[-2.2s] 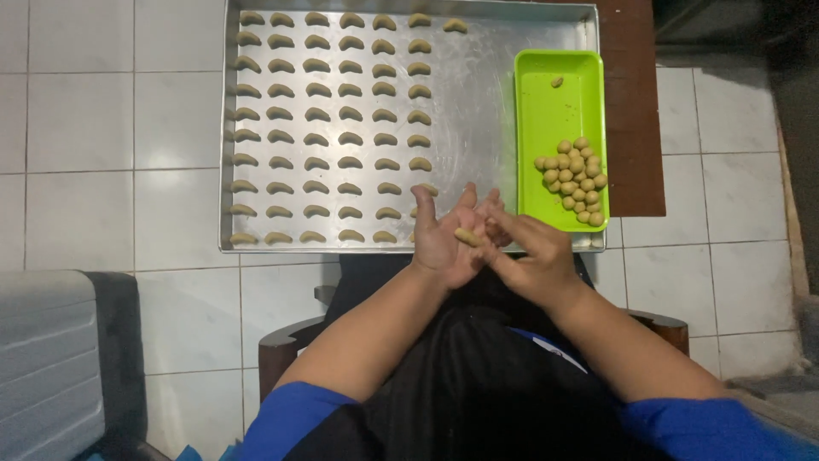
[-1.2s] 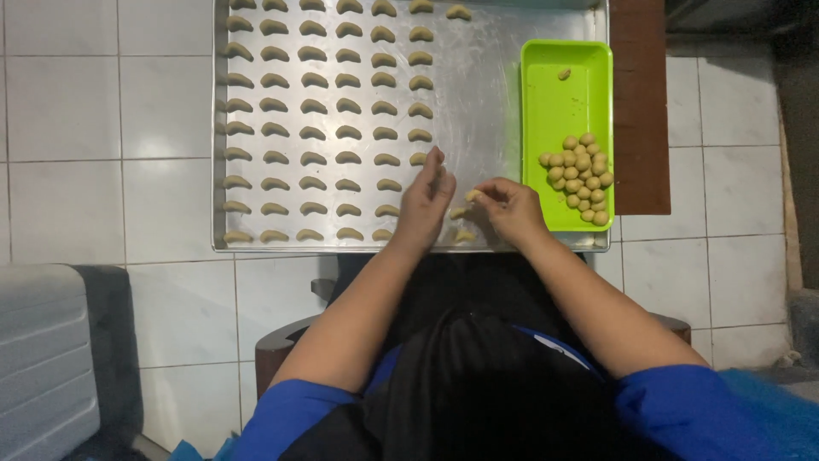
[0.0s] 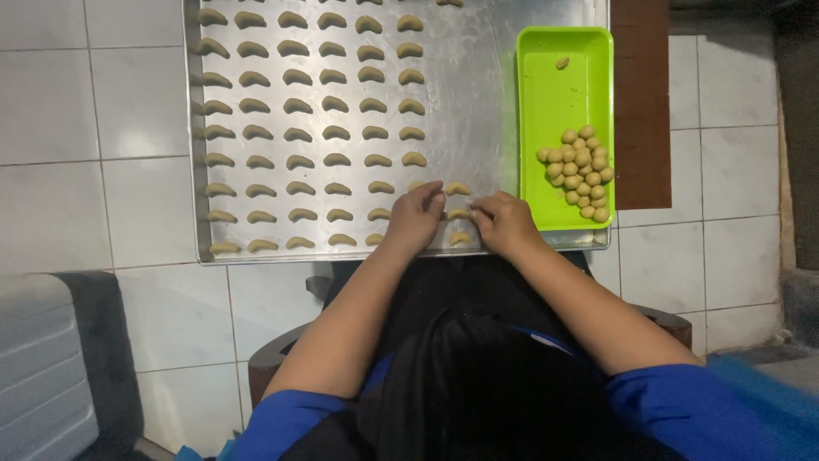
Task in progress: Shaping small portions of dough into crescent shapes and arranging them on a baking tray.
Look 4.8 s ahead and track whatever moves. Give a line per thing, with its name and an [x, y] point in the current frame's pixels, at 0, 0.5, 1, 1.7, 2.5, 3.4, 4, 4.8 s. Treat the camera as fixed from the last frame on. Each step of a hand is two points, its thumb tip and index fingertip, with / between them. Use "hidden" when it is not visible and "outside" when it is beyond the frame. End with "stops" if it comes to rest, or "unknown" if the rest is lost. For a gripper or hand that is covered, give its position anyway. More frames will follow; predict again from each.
small tan dough piece: [544, 155] [544, 155] [544, 155] [463, 245] hidden hidden hidden [472, 256]
left hand: [439, 195]/[438, 184] [438, 201]/[442, 195] [441, 200]/[443, 191] [449, 177]/[501, 187] [451, 193]/[531, 204] [435, 188]/[521, 204] [431, 208]/[498, 177] [400, 192]/[496, 181]
right hand: [472, 214]/[469, 204] [476, 227]/[477, 224] [509, 194]/[513, 190] [451, 258]/[454, 236] [460, 257]/[504, 157] [457, 244]/[500, 175] [441, 259]/[490, 188] [493, 262]/[505, 165]

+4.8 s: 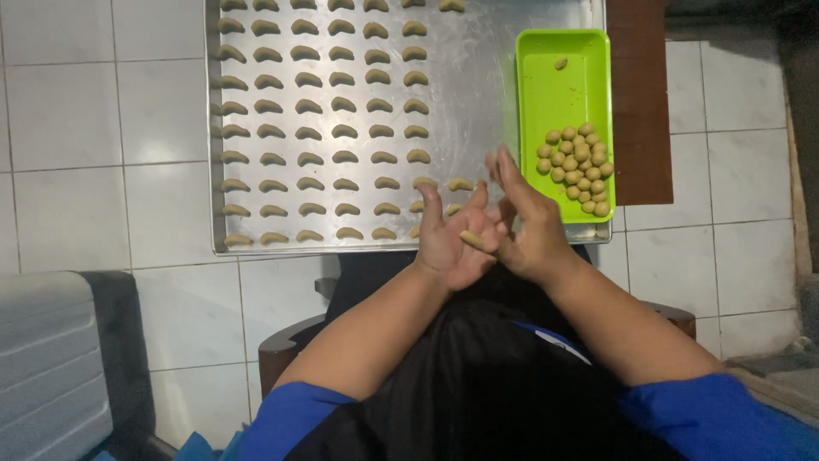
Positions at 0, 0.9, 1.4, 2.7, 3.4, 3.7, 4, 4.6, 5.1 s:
small tan dough piece: [472, 239] [475, 243] hidden hidden [460, 158] stops
small tan dough piece: [544, 151] [544, 151] [544, 151] [544, 151] [498, 192] [469, 218] hidden hidden hidden
left hand: [403, 179]/[494, 167] [467, 189]/[472, 184] [462, 191]/[464, 182] [454, 180]/[458, 157] [432, 144]/[427, 128] [449, 160]/[505, 171] [440, 173]/[527, 182] [431, 189]/[521, 177] [443, 200]/[506, 189]
right hand: [490, 241]/[502, 151] [467, 248]/[461, 233] [465, 233]/[461, 227] [464, 166]/[461, 155] [539, 151]/[546, 143] [460, 220]/[464, 194] [444, 327]/[431, 230] [437, 354]/[448, 252] [478, 244]/[529, 149]

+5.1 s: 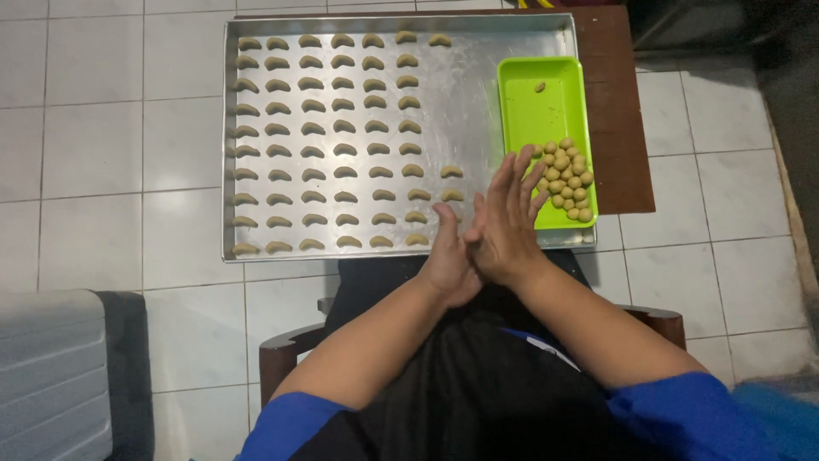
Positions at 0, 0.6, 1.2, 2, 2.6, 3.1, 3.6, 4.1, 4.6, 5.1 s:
small tan dough piece: hidden hidden hidden hidden [468, 241] [455, 184] [447, 148] stops
small tan dough piece: [536, 151] [536, 151] [536, 151] [536, 151] [536, 151] [536, 151] [536, 151] [536, 151] [536, 151] [496, 185]
left hand: [431, 202]/[490, 194] [421, 198]/[498, 182] [429, 207]/[500, 162] [420, 194]/[481, 164] [417, 195]/[454, 184] [457, 191]/[445, 167] [412, 158]/[410, 153] [408, 156]/[405, 149] [403, 155]/[401, 150] [411, 159]/[409, 154]
right hand: [462, 238]/[507, 155] [436, 312]/[462, 209] [431, 326]/[451, 224] [453, 245]/[492, 156] [464, 249]/[464, 232] [463, 234]/[459, 228] [451, 153]/[451, 141] [460, 169]/[464, 158] [453, 181]/[452, 170] [536, 169]/[534, 155]

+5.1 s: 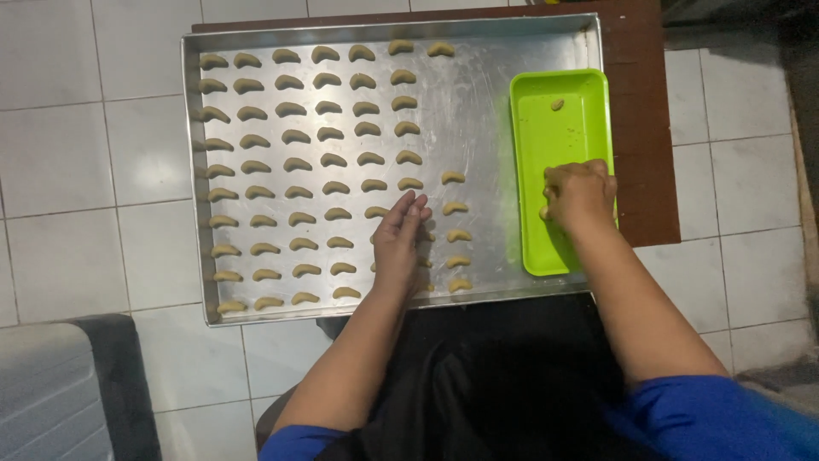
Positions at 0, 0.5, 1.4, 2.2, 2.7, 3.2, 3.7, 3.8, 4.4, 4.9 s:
small tan dough piece: [509, 225] [464, 269] hidden hidden hidden hidden hidden hidden [479, 310] [481, 299]
left hand: [413, 207]/[410, 193] [430, 225]/[494, 239] [459, 346]/[533, 256] [446, 286]/[528, 256] [452, 304]/[542, 269] [433, 290]/[514, 250] [435, 303]/[516, 274] [433, 299]/[514, 238] [406, 279]/[489, 252] [474, 264]/[465, 225]
right hand: [550, 196]/[548, 179] [478, 304]/[474, 245] [455, 453]/[466, 338] [481, 330]/[540, 224] [450, 438]/[470, 326] [475, 306]/[533, 237] [470, 442]/[497, 300] [474, 362]/[521, 246] [488, 344]/[505, 303] [480, 313]/[473, 298]

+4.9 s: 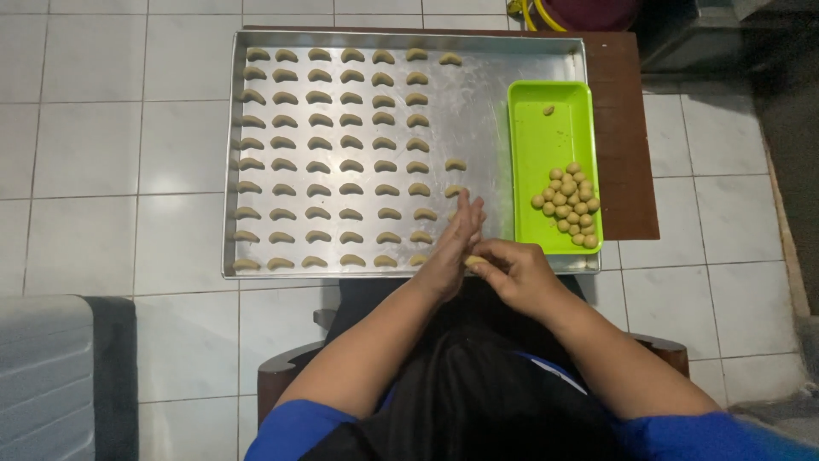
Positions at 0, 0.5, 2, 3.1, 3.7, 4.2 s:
small tan dough piece: [475, 261] hidden hidden [454, 142] stops
left hand: [470, 209]/[464, 190] [462, 204]/[455, 183] [451, 159]/[451, 155] [447, 186]/[450, 164] [427, 190]/[484, 193] [414, 212]/[490, 213]
right hand: [473, 267]/[468, 254] [466, 236]/[458, 230] [464, 156]/[462, 146] [547, 175]/[560, 162] [448, 250]/[449, 239] [427, 253]/[466, 183]

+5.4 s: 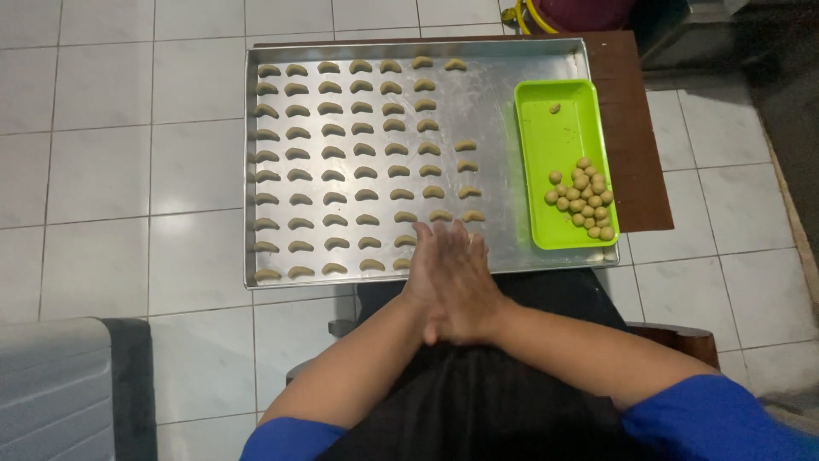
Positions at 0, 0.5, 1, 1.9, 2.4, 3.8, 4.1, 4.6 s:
left hand: [399, 264]/[452, 201] [417, 215]/[499, 224] [418, 238]/[470, 221] [406, 215]/[481, 209] [411, 315]/[444, 199] [393, 221]/[461, 180] [390, 203]/[474, 184] [384, 219]/[444, 206]
right hand: [419, 342]/[433, 240] [424, 257]/[474, 183] [411, 350]/[425, 240] [437, 252]/[476, 176] [424, 297]/[459, 199] [427, 278]/[456, 195] [434, 261]/[460, 182] [443, 276]/[443, 242]

